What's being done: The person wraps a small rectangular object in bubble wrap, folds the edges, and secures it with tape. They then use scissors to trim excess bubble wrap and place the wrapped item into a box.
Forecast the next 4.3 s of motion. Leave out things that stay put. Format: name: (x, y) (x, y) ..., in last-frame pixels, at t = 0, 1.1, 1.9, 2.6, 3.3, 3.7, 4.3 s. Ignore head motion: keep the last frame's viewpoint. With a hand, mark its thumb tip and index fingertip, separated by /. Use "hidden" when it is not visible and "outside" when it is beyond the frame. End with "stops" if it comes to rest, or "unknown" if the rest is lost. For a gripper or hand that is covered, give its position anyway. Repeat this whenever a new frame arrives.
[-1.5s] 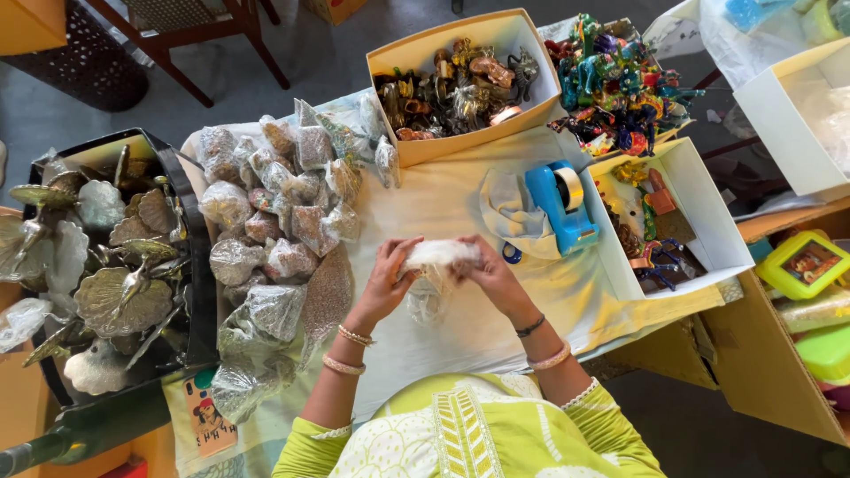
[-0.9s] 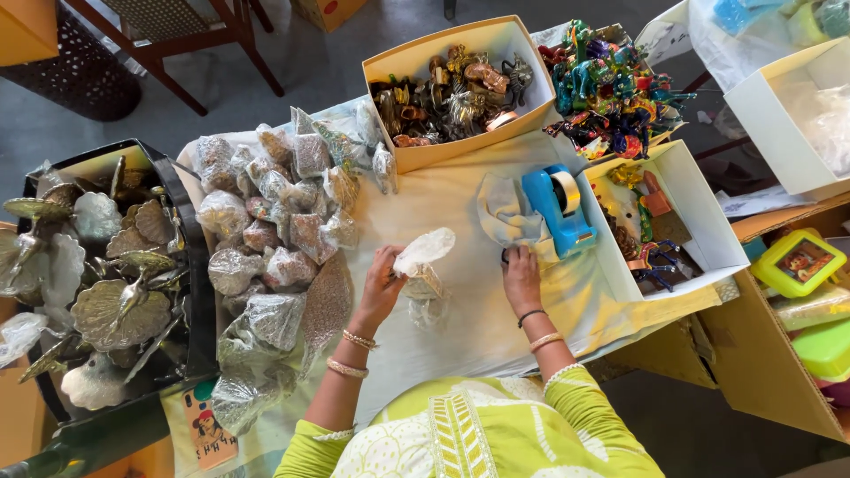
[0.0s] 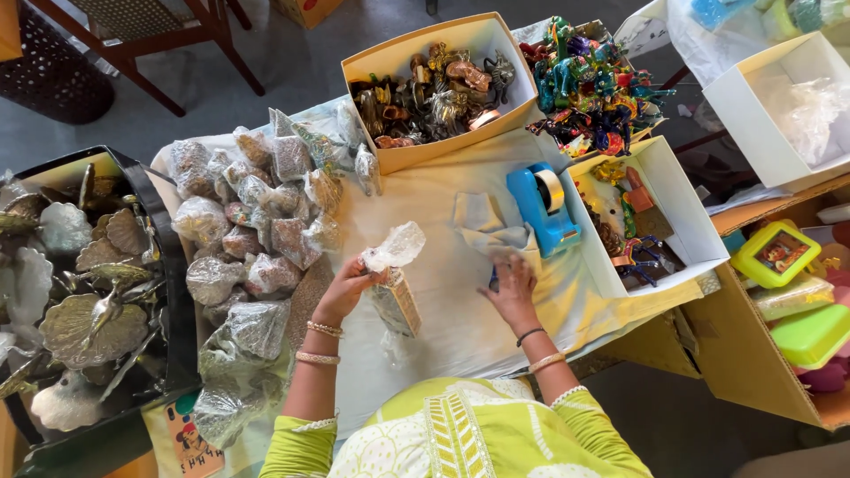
small bubble-wrapped rectangular object: (396, 300) (397, 300) (397, 302) (402, 312) (413, 305) (421, 306) (429, 304)
blue-handled scissors: (495, 275) (503, 274) (503, 313) (477, 315) (486, 297) (486, 288) (493, 279)
left hand: (382, 274)/(382, 268) (402, 267)/(412, 254) (411, 268)/(421, 253) (432, 276)/(440, 274) (449, 270)/(456, 267) (458, 276)/(458, 275) (465, 275)/(465, 275)
right hand: (481, 292)/(488, 252) (503, 292)/(510, 265) (509, 342)/(514, 310) (475, 352)/(479, 300) (479, 320)/(487, 285) (478, 322)/(489, 279) (483, 312)/(492, 275)

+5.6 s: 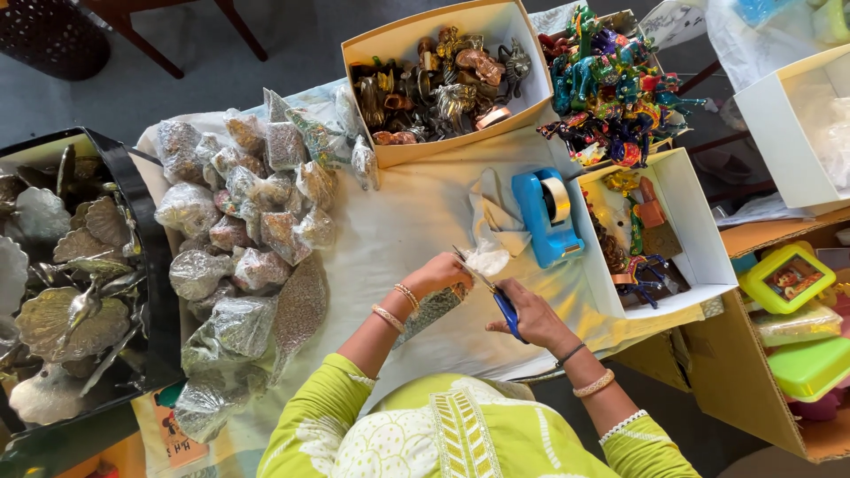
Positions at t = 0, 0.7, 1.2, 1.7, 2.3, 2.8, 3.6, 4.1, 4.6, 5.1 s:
small bubble-wrapped rectangular object: (433, 307) (433, 307) (432, 309) (429, 309) (420, 314) (423, 312) (421, 313) (405, 306) (404, 300) (391, 306)
blue-handled scissors: (498, 296) (494, 300) (489, 301) (491, 298) (488, 304) (488, 301) (490, 306) (509, 282) (501, 289) (501, 289)
left hand: (469, 282)/(470, 283) (467, 281)/(464, 284) (463, 280)/(461, 282) (461, 277)/(458, 282) (458, 290)/(473, 276) (459, 283)/(462, 278) (454, 276)/(456, 273) (431, 278)/(433, 269) (425, 275)/(426, 266) (403, 280)/(400, 272)
right hand: (485, 327)/(496, 287) (483, 328)/(493, 293) (479, 326)/(487, 295) (481, 322)/(490, 295) (488, 323)/(478, 308) (485, 323)/(484, 311) (482, 326)/(489, 313) (502, 301)/(516, 270) (444, 250)/(438, 223) (470, 246)/(467, 235)

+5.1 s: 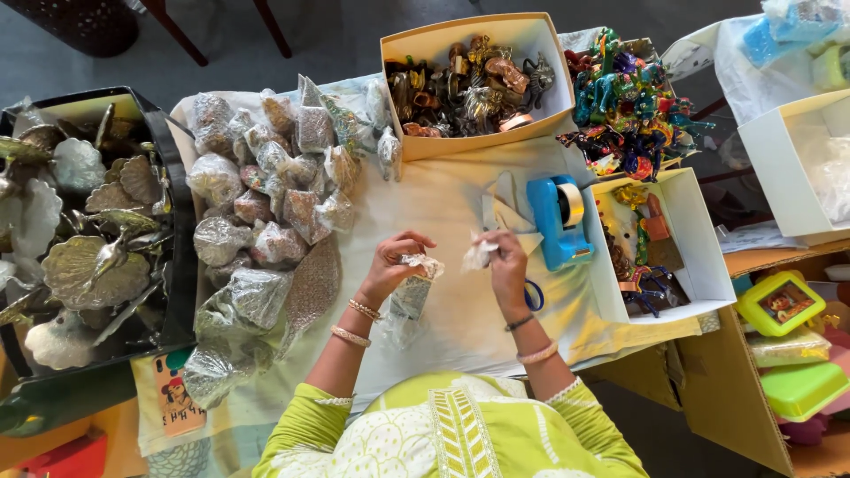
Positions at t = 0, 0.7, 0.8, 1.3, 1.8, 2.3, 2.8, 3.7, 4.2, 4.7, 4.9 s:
scrap of bubble wrap: (479, 254) (451, 269) (451, 268) (468, 286) (438, 277) (433, 286) (433, 260) (433, 264) (426, 277) (434, 269) (431, 276)
left hand: (425, 270)/(423, 262) (422, 277)/(420, 257) (424, 278)/(420, 257) (408, 279)/(415, 270) (397, 288)/(402, 269) (401, 276)/(394, 263) (404, 291)/(382, 259) (399, 276)/(397, 266) (395, 268)/(395, 261) (407, 282)/(405, 269) (408, 280)/(405, 269)
right hand: (489, 245)/(489, 234) (432, 273)/(439, 267) (434, 273)/(440, 265) (470, 266)/(465, 255) (418, 279)/(421, 269) (433, 262)/(416, 259) (418, 261)/(421, 259) (418, 265)/(420, 268) (410, 284)/(407, 267) (425, 267)/(423, 267) (418, 280)/(422, 270)

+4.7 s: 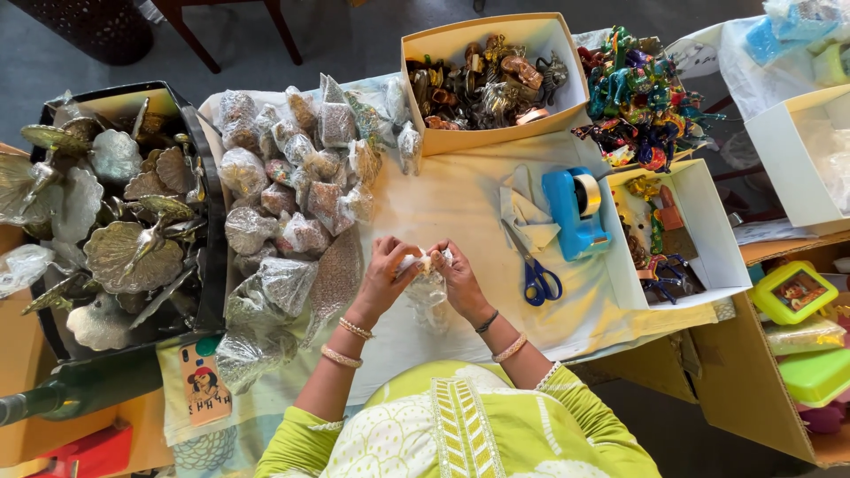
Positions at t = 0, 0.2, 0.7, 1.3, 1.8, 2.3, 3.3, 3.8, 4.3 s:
scrap of bubble wrap: (445, 256) (443, 263) (450, 277) (438, 262) (438, 263) (443, 261) (441, 254) (445, 264) (439, 262)
right hand: (436, 254)/(434, 255) (430, 267)/(433, 258) (450, 264)/(442, 252) (429, 269)/(425, 255) (428, 269)/(422, 249) (431, 266)/(427, 252) (431, 260)/(433, 249) (427, 259)/(433, 260) (421, 258)/(431, 254)

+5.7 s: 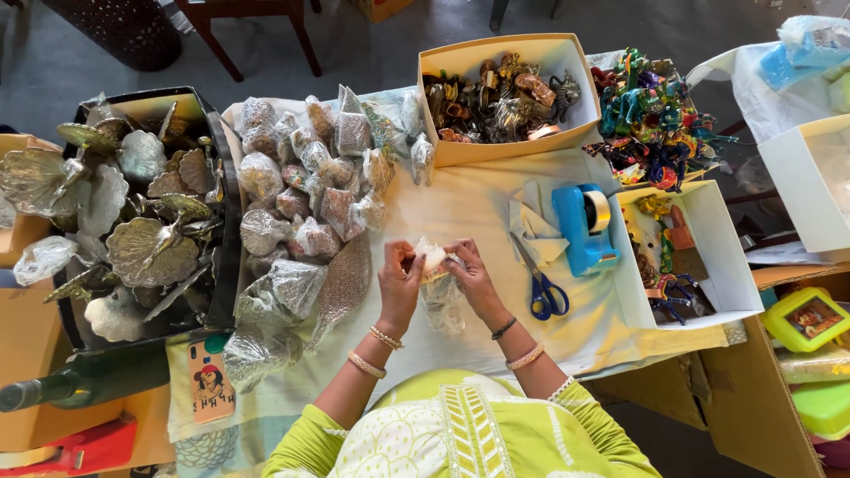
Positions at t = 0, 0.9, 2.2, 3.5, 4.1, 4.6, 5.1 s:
left hand: (424, 255)/(414, 251) (445, 261)/(441, 258) (447, 281)/(442, 260) (444, 305)/(443, 283) (423, 359)/(424, 353) outside/(312, 472) (383, 458)/(378, 437)
right hand: (445, 259)/(442, 251) (450, 261)/(449, 258) (453, 262)/(451, 260) (458, 263)/(456, 258) (447, 280)/(439, 276) (447, 256)/(440, 254) (472, 258)/(463, 258)

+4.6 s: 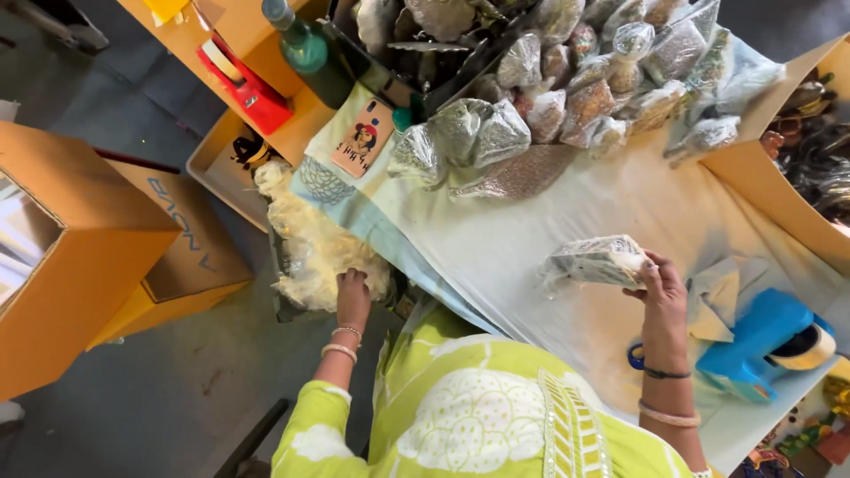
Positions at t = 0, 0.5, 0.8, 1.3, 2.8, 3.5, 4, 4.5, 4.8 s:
small bubble-wrapped rectangular object: (600, 262) (610, 283) (608, 286) (601, 289) (696, 255) (706, 258) (708, 266) (723, 277) (726, 278)
left hand: (365, 284)/(369, 276) (401, 317)/(410, 302) (391, 299)/(382, 299) (521, 310)/(540, 297) (708, 249)/(715, 225) (730, 265)/(759, 245) (710, 265)/(752, 262) (713, 270)/(749, 262) (717, 272)/(748, 262)
right hand: (649, 264)/(639, 254) (660, 287)/(648, 277) (649, 289)/(638, 279) (631, 289)/(624, 280) (724, 253)/(712, 244) (717, 250)/(707, 244) (733, 258)/(707, 237) (743, 317)/(734, 304) (805, 448)/(800, 438)

